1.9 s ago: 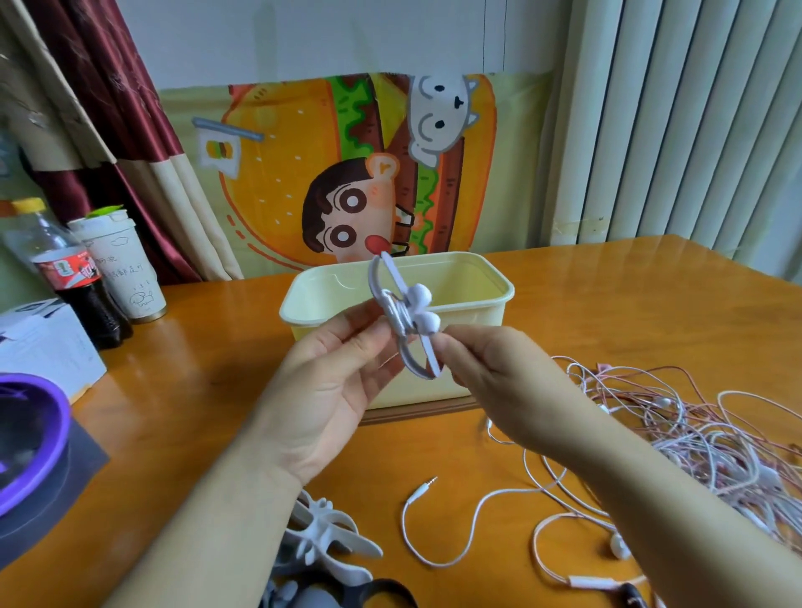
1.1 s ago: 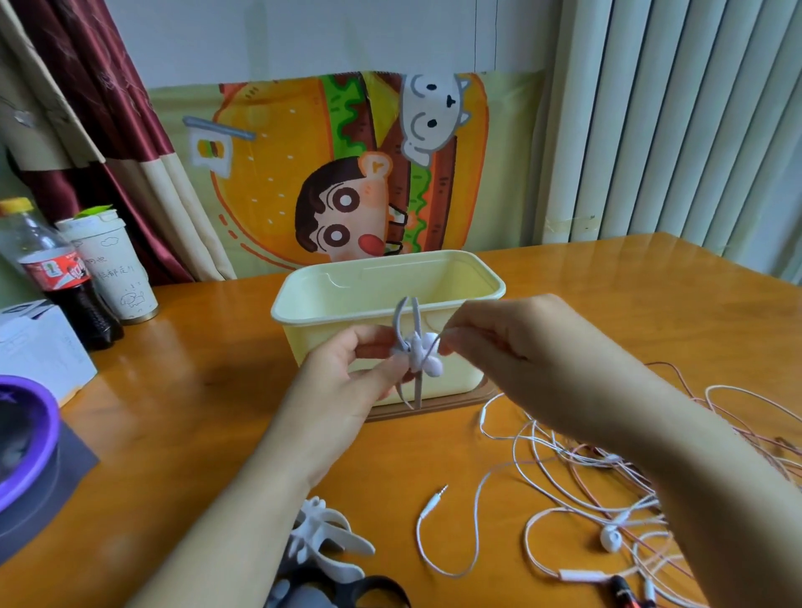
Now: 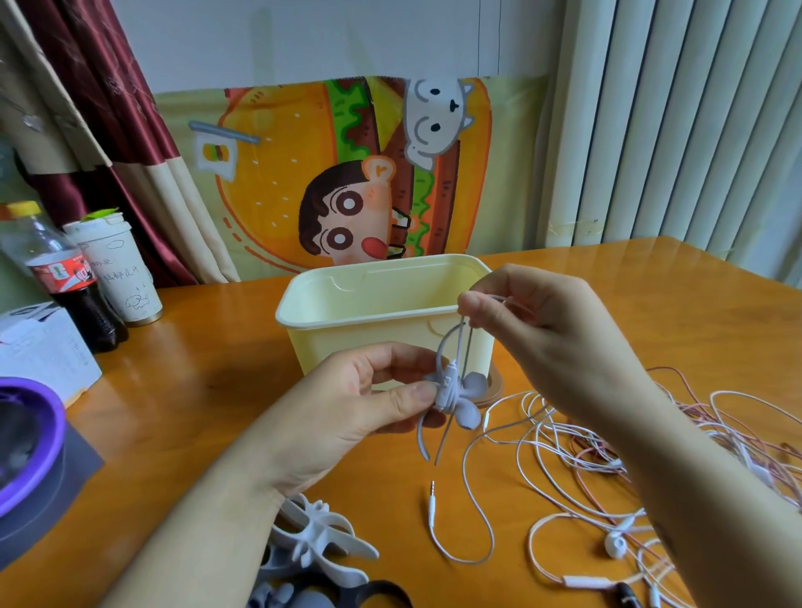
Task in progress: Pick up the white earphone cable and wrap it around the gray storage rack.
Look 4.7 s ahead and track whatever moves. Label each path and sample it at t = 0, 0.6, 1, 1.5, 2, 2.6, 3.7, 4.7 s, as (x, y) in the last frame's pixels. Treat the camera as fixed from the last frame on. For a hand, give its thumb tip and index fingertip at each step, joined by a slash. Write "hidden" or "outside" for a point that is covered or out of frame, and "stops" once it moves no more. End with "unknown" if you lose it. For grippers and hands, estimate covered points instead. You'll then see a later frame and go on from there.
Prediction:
gray cable storage rack: (446, 390) (379, 311) (387, 331) (454, 389) (412, 332) (408, 349) (448, 384) (468, 369)
white earphone cable: (451, 391) (385, 309) (397, 331) (459, 390) (417, 330) (419, 349) (463, 374) (475, 373)
left hand: (436, 393)/(450, 366) (364, 318)/(385, 287) (386, 339)/(394, 314) (448, 395)/(450, 367) (418, 332)/(429, 307) (409, 351)/(411, 326) (448, 387)/(449, 363) (465, 377)/(478, 348)
right hand: (454, 293)/(462, 317) (412, 360)/(404, 393) (406, 372)/(406, 391) (465, 298)/(464, 321) (428, 344)/(451, 388) (429, 375)/(433, 404) (460, 314)/(469, 326) (441, 332)/(460, 354)

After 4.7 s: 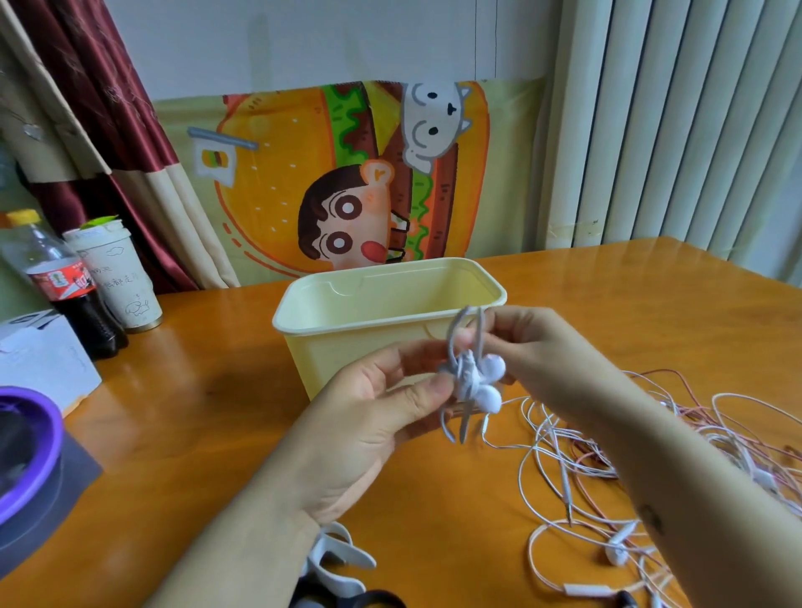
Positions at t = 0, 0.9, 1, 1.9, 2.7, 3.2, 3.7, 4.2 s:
gray cable storage rack: (464, 375) (416, 354) (437, 369) (376, 322) (389, 340) (447, 377) (446, 369) (455, 385)
white earphone cable: (471, 379) (426, 350) (448, 370) (380, 317) (394, 334) (462, 372) (454, 372) (452, 390)
left hand: (460, 384)/(473, 354) (422, 350)/(417, 332) (443, 374)/(440, 347) (370, 328)/(376, 298) (387, 347)/(393, 325) (457, 373)/(458, 351) (438, 357)/(462, 342) (426, 385)/(449, 348)
right hand: (437, 338)/(456, 359) (430, 348)/(421, 369) (448, 329)/(447, 343) (417, 371)/(403, 383) (428, 367)/(414, 371) (447, 332)/(467, 335) (488, 343)/(478, 346) (502, 372)/(469, 375)

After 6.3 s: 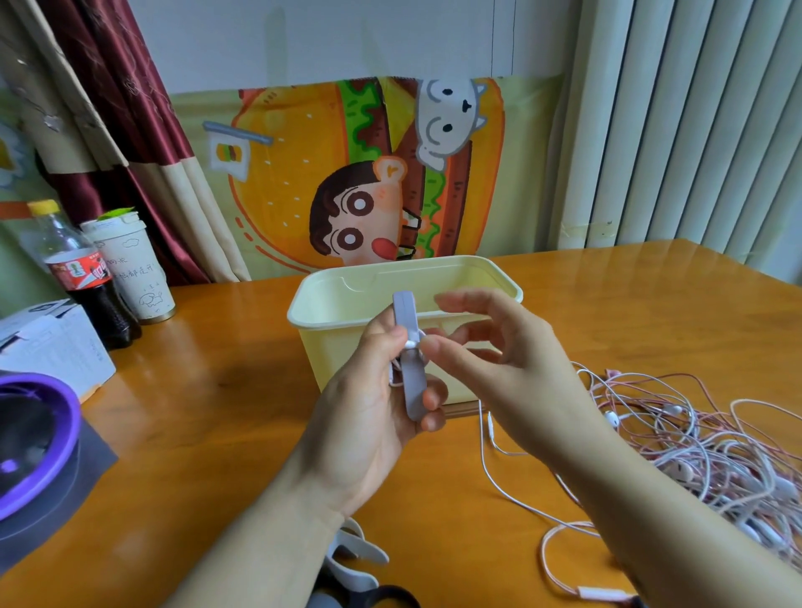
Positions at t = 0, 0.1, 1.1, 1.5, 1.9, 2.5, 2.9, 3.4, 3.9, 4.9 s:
gray cable storage rack: (410, 351) (411, 348) (424, 338) (432, 336) (437, 332) (441, 333) (441, 332) (440, 334) (445, 329) (435, 339)
white earphone cable: (415, 343) (417, 341) (429, 331) (436, 331) (441, 331) (448, 332) (449, 334) (447, 338) (429, 324) (427, 333)
right hand: (417, 341)/(426, 302) (415, 337)/(426, 289) (433, 340)/(412, 295) (439, 338)/(433, 301) (430, 337)/(431, 298) (436, 342)/(433, 300) (435, 346)/(432, 302) (432, 345)/(433, 306) (428, 341)/(431, 300) (446, 333)/(436, 318)

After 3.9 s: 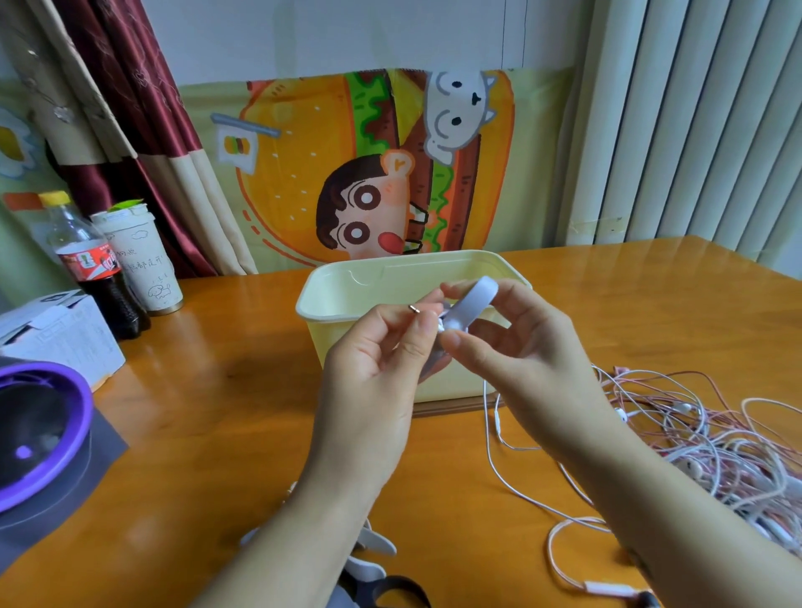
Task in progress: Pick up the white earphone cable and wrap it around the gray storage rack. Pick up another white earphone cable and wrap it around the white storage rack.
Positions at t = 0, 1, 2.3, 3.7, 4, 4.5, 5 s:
white earphone cable with inline remote: (497, 424) (497, 424) (505, 424) (477, 261) (455, 301) (364, 242) (357, 314)
left hand: (431, 312)/(460, 314) (416, 311)/(440, 306) (490, 361)/(484, 342) (232, 244)/(278, 259) (249, 295)/(280, 282) (172, 214)/(227, 223) (300, 286)/(320, 249)
right hand: (439, 334)/(442, 293) (457, 326)/(446, 311) (540, 449)/(536, 434) (697, 257)/(660, 305) (703, 237)/(650, 296) (618, 174)/(560, 256) (490, 241)/(440, 295)

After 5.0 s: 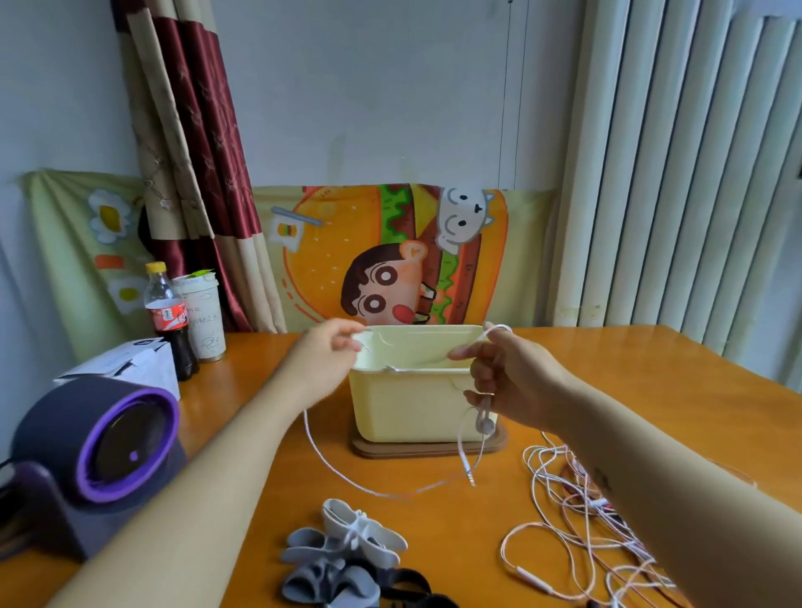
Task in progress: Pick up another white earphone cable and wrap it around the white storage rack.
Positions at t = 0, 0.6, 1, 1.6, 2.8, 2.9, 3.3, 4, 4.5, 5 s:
white earphone cable with inline remote: (391, 369) (382, 365) (396, 359) (386, 439) (458, 505) (438, 533) (382, 438) (429, 503) (434, 503) (495, 422)
white cable storage rack: (362, 529) (362, 529) (362, 529) (362, 529) (362, 529) (362, 529) (361, 526) (416, 372) (376, 349) (367, 358)
left hand: (352, 347)/(366, 323) (489, 432)/(458, 434) (432, 420)/(439, 445) (312, 435)/(291, 430) (370, 361)/(386, 368) (355, 357)/(372, 360) (368, 353)/(386, 360) (432, 340)/(434, 375) (373, 318)/(396, 353) (383, 331)/(392, 349)
right hand: (481, 326)/(447, 359) (474, 314)/(442, 319) (518, 294)/(486, 292) (432, 336)/(416, 383) (411, 348)/(397, 417) (382, 413)/(392, 463) (373, 529)/(368, 508) (427, 377)/(432, 377) (413, 412)/(401, 407) (464, 348)/(456, 374)

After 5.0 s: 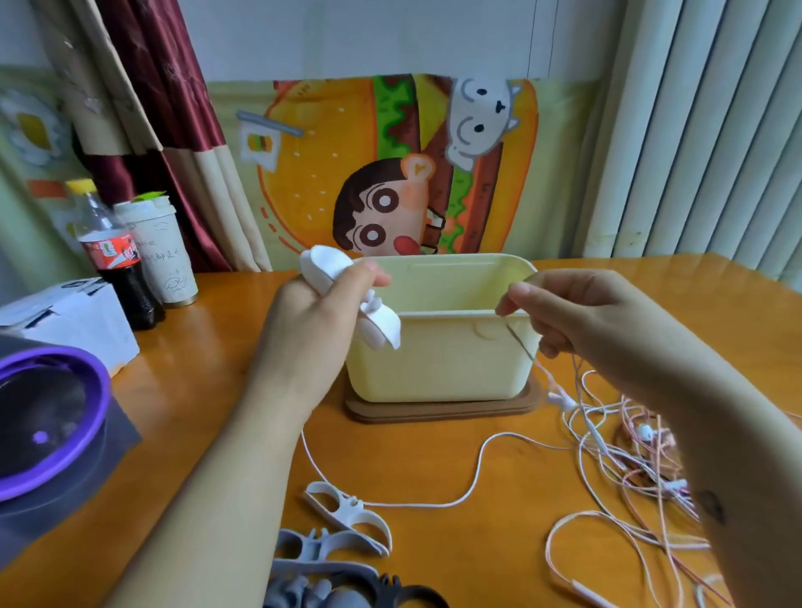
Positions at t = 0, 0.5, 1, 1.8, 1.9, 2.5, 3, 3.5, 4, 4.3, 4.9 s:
white earphone cable with inline remote: (559, 395) (593, 441) (586, 446) (597, 403) (587, 405) (611, 407) (455, 490) (459, 498) (465, 502) (482, 509) (484, 508)
white cable storage rack: (355, 298) (436, 326) (463, 332) (505, 413) (509, 417) (498, 416) (417, 302) (429, 294) (443, 299) (438, 300) (431, 294)
left hand: (377, 257)/(392, 284) (442, 302)/(450, 311) (484, 329)/(486, 302) (531, 413)/(541, 400) (533, 413)/(540, 402) (490, 381)/(517, 389) (391, 282)/(418, 275) (394, 271)/(426, 258) (431, 304)/(436, 277) (432, 297)/(438, 292) (420, 289)/(419, 284)
right hand: (505, 280)/(491, 320) (474, 327)/(477, 350) (481, 303)/(480, 319) (506, 253)/(509, 271) (502, 254)/(506, 272) (553, 243)/(546, 264) (427, 333)/(431, 359) (403, 348)/(422, 331) (454, 311)/(452, 309) (440, 322)/(446, 320) (441, 316)/(445, 304)

